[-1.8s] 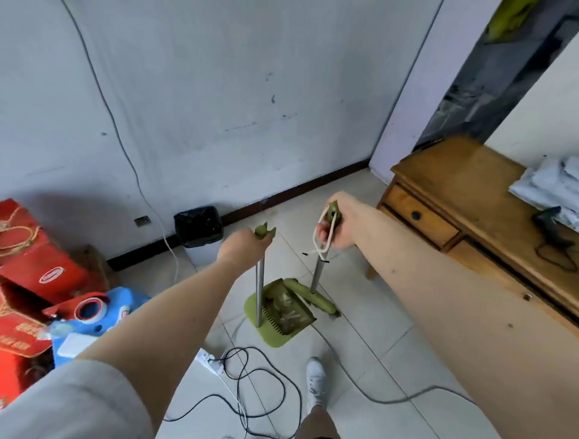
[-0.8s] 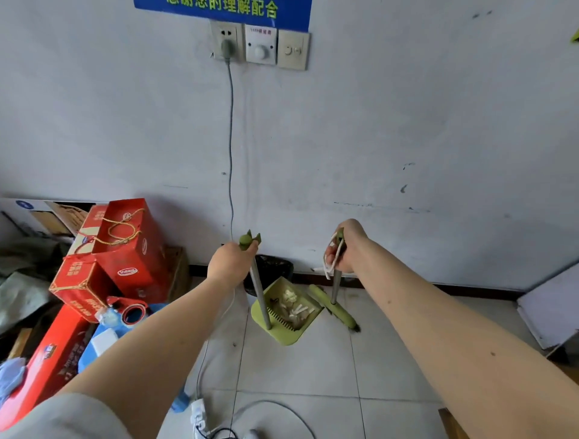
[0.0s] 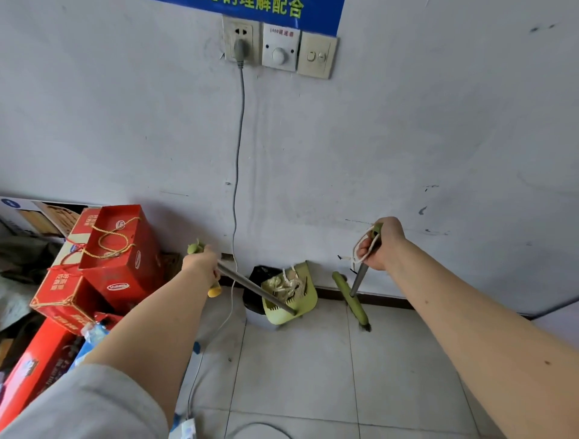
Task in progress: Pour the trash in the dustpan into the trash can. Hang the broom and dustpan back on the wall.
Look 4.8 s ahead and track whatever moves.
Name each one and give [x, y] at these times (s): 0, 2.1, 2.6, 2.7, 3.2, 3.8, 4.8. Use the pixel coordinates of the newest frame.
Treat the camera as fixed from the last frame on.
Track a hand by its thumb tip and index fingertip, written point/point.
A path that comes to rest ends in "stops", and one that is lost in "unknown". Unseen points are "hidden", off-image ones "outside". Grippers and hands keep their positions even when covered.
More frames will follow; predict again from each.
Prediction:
green long-handled dustpan: [274, 300] hidden [256, 302] [252, 302] [258, 309] [261, 328] [325, 309]
green broom with metal handle and hanging loop: [359, 277] hidden [320, 316] [320, 316] [318, 314] [347, 288] [380, 257]

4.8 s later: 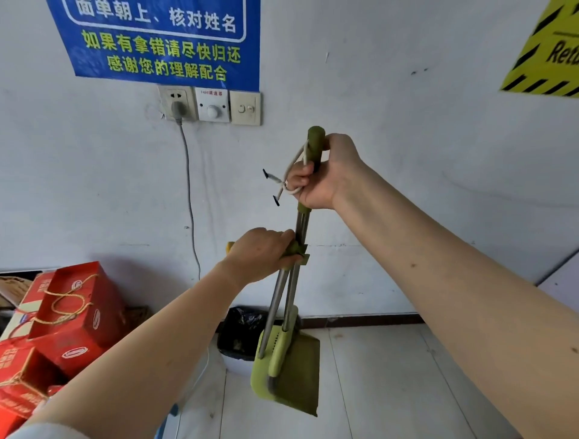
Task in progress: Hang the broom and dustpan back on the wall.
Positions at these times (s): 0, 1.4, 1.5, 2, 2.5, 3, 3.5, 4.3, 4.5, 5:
green long-handled dustpan: [269, 330] [254, 317] [251, 312] [273, 272] [301, 273] [301, 282] [289, 287] [340, 277] [351, 262] [362, 234]
green broom with metal handle and hanging loop: [295, 272] [304, 274] [300, 270] [301, 235] [306, 227] [313, 236] [315, 248] [366, 243] [376, 233] [379, 214]
left hand: [302, 255]/[282, 243] [311, 225]/[292, 237] [309, 220]/[289, 230] [309, 179]/[286, 184] [313, 161]/[302, 168] [334, 181]/[324, 173] [347, 203]/[317, 198] [388, 207]/[358, 204] [387, 202]/[363, 203] [393, 192]/[375, 194]
right hand: [310, 155]/[318, 156] [352, 156]/[340, 158] [348, 187]/[344, 185] [273, 233]/[266, 217] [279, 215]/[292, 214] [294, 226]/[301, 224] [298, 232]/[293, 230] [411, 130]/[404, 128] [457, 90]/[461, 96] [405, 140]/[398, 140]

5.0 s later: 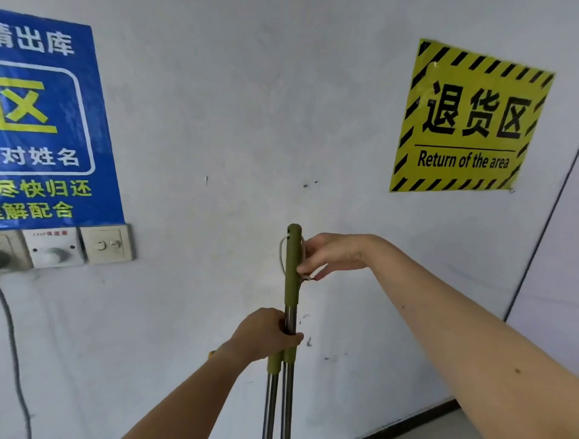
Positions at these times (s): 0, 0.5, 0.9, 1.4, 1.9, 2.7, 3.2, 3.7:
green long-handled dustpan: [271, 416] [280, 370] [304, 326] [331, 297] [326, 283] [309, 276] [310, 277] [317, 284]
green broom with metal handle and hanging loop: [289, 380] [297, 347] [315, 318] [336, 287] [331, 271] [314, 264] [316, 265] [322, 271]
left hand: [304, 336]/[283, 339] [313, 324]/[295, 324] [321, 233]/[313, 233] [324, 207]/[323, 207] [314, 183]/[315, 189] [303, 184]/[306, 186] [305, 190]/[305, 194] [309, 178]/[307, 193]
right hand: [300, 272]/[294, 271] [313, 185]/[310, 189] [301, 191]/[307, 191] [311, 191]/[314, 192] [327, 181]/[330, 185] [320, 185]/[326, 188] [317, 189]/[326, 192] [320, 179]/[321, 189]

